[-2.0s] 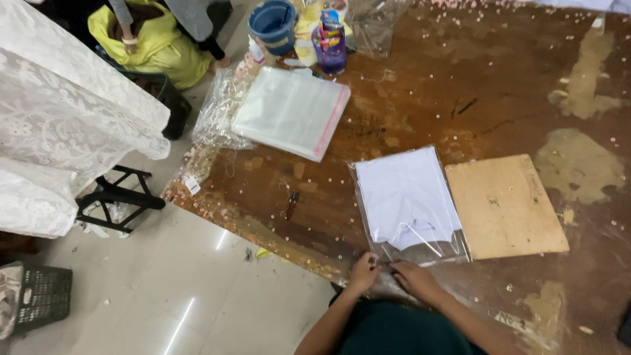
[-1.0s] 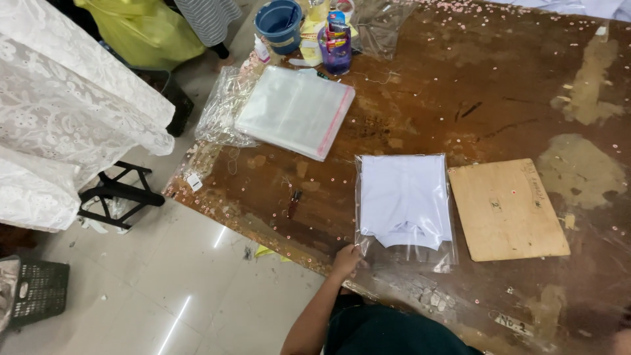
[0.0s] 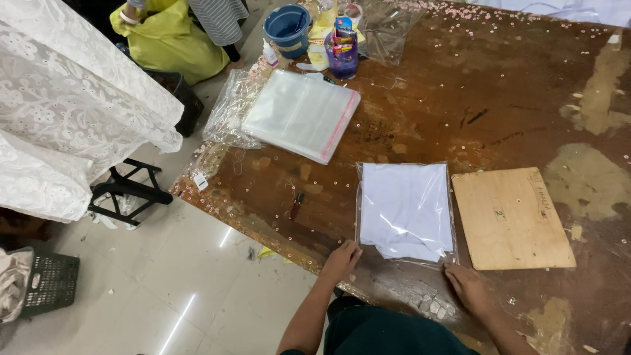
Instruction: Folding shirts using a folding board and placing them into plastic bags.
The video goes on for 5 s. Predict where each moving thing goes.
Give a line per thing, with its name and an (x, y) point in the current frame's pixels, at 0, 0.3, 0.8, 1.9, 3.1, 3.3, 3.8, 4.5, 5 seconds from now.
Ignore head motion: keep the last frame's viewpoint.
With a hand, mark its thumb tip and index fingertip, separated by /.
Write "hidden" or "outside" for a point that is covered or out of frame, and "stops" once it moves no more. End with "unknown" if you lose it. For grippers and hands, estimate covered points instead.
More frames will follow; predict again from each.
folded white shirt packed in clear bag: (405, 212) (398, 219) (396, 218) (395, 246) outside outside outside hidden hidden
left hand: (359, 251)/(356, 255) (355, 246)/(353, 252) (373, 262)/(379, 246) (418, 305)/(429, 291) (407, 303)/(413, 273) (405, 308)/(415, 279) outside outside outside
right hand: (447, 277)/(443, 267) (445, 263)/(442, 258) (423, 262)/(417, 247) (412, 217)/(424, 214) (406, 304)/(404, 286) (406, 306)/(408, 292) outside outside outside

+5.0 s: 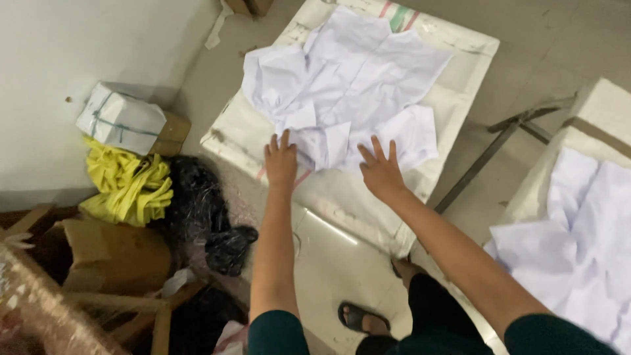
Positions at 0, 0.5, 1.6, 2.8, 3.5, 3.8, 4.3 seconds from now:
white short-sleeved shirt: (345, 94) (348, 112) outside outside outside outside outside
left hand: (290, 153)/(293, 149) (290, 133)/(288, 123) outside outside outside outside outside
right hand: (367, 175)/(362, 167) (325, 208)/(324, 209) outside outside outside outside outside

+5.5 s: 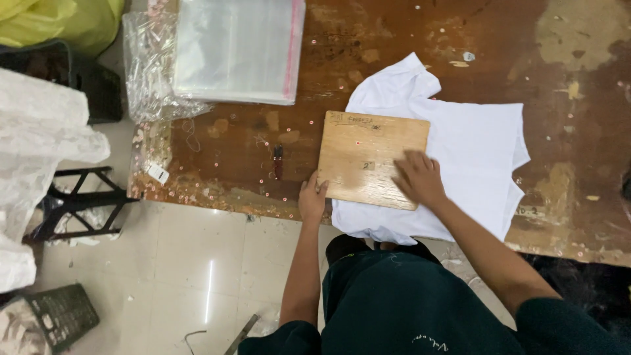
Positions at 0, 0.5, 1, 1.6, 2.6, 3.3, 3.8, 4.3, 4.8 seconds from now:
white short-sleeved shirt: (432, 163) (432, 163) (436, 163) (444, 156) (429, 161) (428, 165) (429, 167) (429, 167) (421, 164)
left hand: (326, 182)/(316, 174) (323, 226)/(320, 225) (374, 223)/(363, 222) (387, 197)/(389, 183) (395, 73)/(387, 60) (394, 171)/(400, 158) (402, 182)/(403, 163) (419, 186)/(422, 167) (494, 220)/(495, 206)
right hand: (395, 179)/(398, 163) (498, 238)/(515, 245) (501, 232)/(509, 235) (445, 216)/(451, 200) (489, 106)/(491, 99) (471, 153)/(480, 137) (464, 152)/(478, 138) (510, 148)/(527, 138) (515, 135)/(518, 131)

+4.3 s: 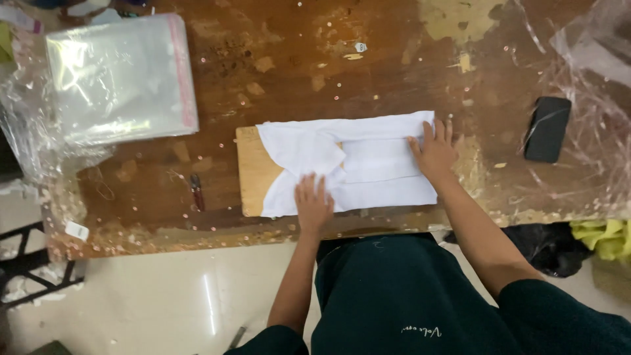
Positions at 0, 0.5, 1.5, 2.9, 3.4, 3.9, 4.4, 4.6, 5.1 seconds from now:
wooden folding board: (290, 170) (290, 170) (288, 168) (321, 161) (326, 154) (324, 151) (333, 146) (336, 135) (458, 164)
white short-sleeved shirt: (352, 164) (350, 159) (308, 165) (316, 154) (320, 148) (321, 147) (326, 143) (324, 134) (327, 134)
left hand: (330, 196)/(328, 178) (418, 207)/(416, 194) (264, 216)/(261, 222) (291, 199)/(285, 197) (289, 198)/(280, 194) (290, 197)/(283, 196) (300, 195)/(301, 193) (309, 186)/(312, 186) (316, 186)/(317, 191)
right hand: (410, 140)/(425, 126) (420, 121)/(423, 115) (291, 132)/(287, 118) (352, 152)/(363, 145) (355, 146)/(365, 140) (357, 143)/(364, 141) (368, 186)/(364, 193) (366, 170)/(367, 174) (452, 190)/(453, 190)

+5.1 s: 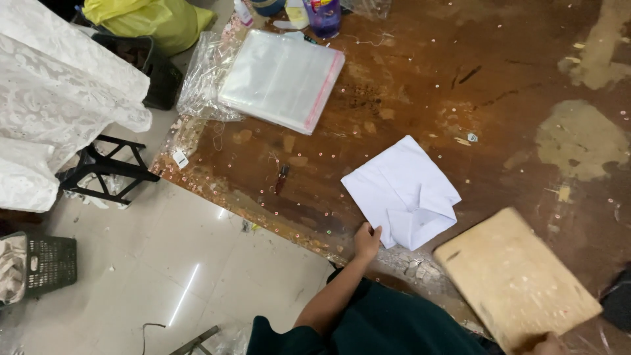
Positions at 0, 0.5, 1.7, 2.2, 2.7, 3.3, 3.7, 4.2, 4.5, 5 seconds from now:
wooden folding board: (516, 281) (504, 188) stops
white short-sleeved shirt: (402, 193) (383, 206) (382, 195) (379, 189) (416, 220) (457, 252) (446, 245) (425, 227) (411, 199) (401, 201)
clear plastic bag: hidden hidden (270, 68) (272, 61) (343, 161) (354, 192) (356, 189) (397, 190) (407, 190) (406, 199)
left hand: (379, 226)/(376, 232) (355, 237)/(352, 238) (342, 159)/(346, 159) (297, 111)/(301, 114) (365, 217)/(362, 215) (406, 239)/(407, 217) (401, 207)/(409, 201) (435, 252)/(449, 243) (440, 268)/(456, 257) (406, 239)/(410, 220)
right hand: (506, 295)/(505, 296) (431, 199)/(442, 194) (379, 193)/(388, 202) (377, 187)/(386, 194) (413, 218)/(424, 231) (451, 253)/(466, 260) (441, 256)/(451, 257) (437, 247)/(436, 241) (415, 218)/(419, 216) (388, 236)/(393, 212)

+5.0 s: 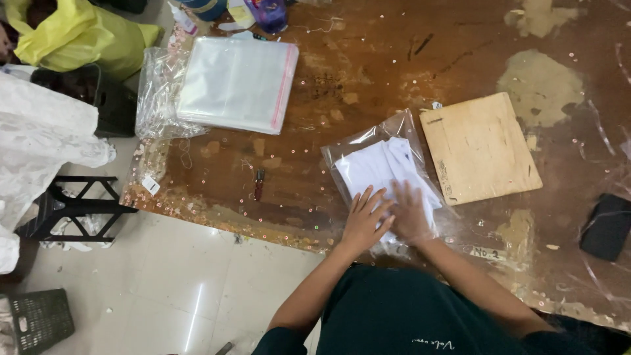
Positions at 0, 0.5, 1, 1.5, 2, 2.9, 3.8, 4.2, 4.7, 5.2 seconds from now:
white short-sleeved shirt: (385, 182) (385, 184) (395, 175) (399, 178) (396, 174) (410, 161) stops
clear plastic bag: (386, 180) (389, 179) (393, 162) (398, 171) (397, 182) (413, 164) stops
left hand: (396, 220)/(397, 200) (411, 234)/(424, 221) (435, 216)/(444, 205) (423, 239)/(431, 227) (377, 208)/(352, 201) (375, 229)/(368, 200) (372, 217)/(381, 221) (361, 208)/(370, 212) (342, 208)/(347, 195) (355, 225)/(362, 219)
right hand: (379, 220)/(379, 195) (385, 211)/(383, 192) (386, 146)/(412, 130) (390, 214)/(390, 196) (416, 215)/(435, 193) (407, 226)/(410, 215) (377, 231)/(378, 228) (406, 243)/(407, 249) (535, 233)/(553, 222) (459, 232)/(446, 220)

